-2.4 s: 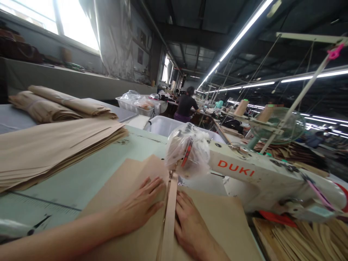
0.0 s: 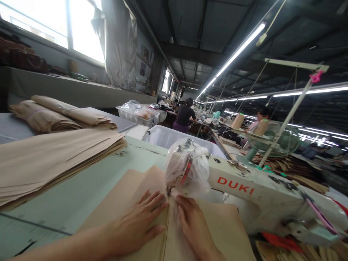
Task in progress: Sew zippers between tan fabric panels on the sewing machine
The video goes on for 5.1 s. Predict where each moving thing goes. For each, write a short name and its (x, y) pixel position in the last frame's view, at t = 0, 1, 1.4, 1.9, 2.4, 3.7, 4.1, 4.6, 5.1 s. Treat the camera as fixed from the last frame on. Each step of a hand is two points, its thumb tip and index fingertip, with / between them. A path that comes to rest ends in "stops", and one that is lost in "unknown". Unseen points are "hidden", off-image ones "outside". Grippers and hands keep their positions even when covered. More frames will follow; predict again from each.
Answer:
tan fabric panels with zipper: (166, 231) (168, 235) (161, 245) (152, 257) (158, 253) (163, 246) stops
left hand: (163, 227)/(169, 204) (156, 244)/(174, 243) unknown

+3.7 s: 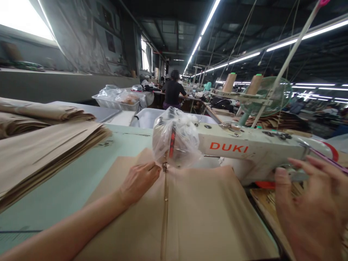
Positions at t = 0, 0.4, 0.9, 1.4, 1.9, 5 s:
tan fabric panels with zipper: (166, 214) (166, 213) (166, 212) (166, 212) (167, 210) (167, 203)
right hand: (271, 174)/(279, 159) (206, 183)/(201, 178) (184, 179)/(180, 180) (184, 178)/(179, 179) (166, 173)/(165, 169) unknown

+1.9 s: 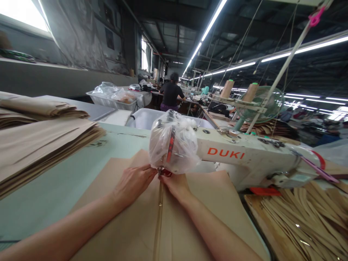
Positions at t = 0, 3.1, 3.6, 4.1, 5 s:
tan fabric panels with zipper: (160, 216) (161, 209) stops

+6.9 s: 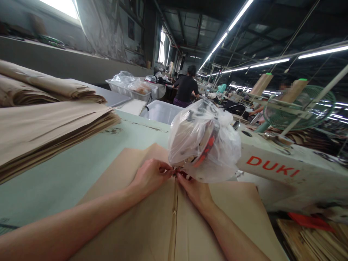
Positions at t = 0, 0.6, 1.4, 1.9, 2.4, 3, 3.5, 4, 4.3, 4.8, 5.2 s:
right hand: (179, 172)/(176, 171) (180, 170)/(179, 170) (180, 172)/(177, 170) (180, 171)/(177, 167) (180, 174)/(176, 170) (179, 172)/(176, 170) (182, 173)/(178, 171) (183, 169)/(182, 168) (183, 168)/(185, 162) (183, 168)/(183, 164) (182, 168)/(184, 161)

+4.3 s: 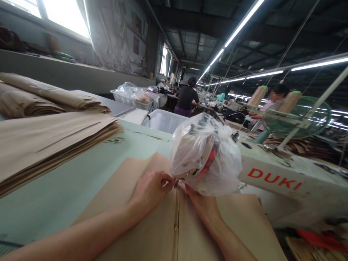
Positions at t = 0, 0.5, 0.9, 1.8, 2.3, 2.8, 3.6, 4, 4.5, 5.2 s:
tan fabric panels with zipper: (176, 226) (176, 225) (176, 225) (175, 230) (175, 230) (175, 230) (175, 232) stops
right hand: (185, 180)/(187, 173) (184, 180)/(185, 175) (184, 179)/(186, 172) (182, 183)/(179, 181) (182, 183)/(180, 179) unknown

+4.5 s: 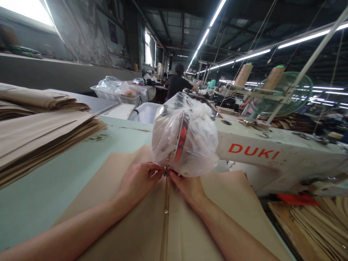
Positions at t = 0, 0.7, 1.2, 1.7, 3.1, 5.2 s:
tan fabric panels with zipper: (166, 216) (166, 216) (166, 216) (167, 214) (164, 205) (164, 254)
left hand: (162, 170)/(163, 171) (162, 170)/(164, 171) (166, 175)/(165, 172) (166, 205)/(170, 185) (160, 218)/(167, 184) unknown
right hand: (169, 168)/(169, 166) (171, 171)/(168, 170) (175, 166)/(177, 170) (193, 175)/(191, 173) (181, 186)/(169, 177) outside

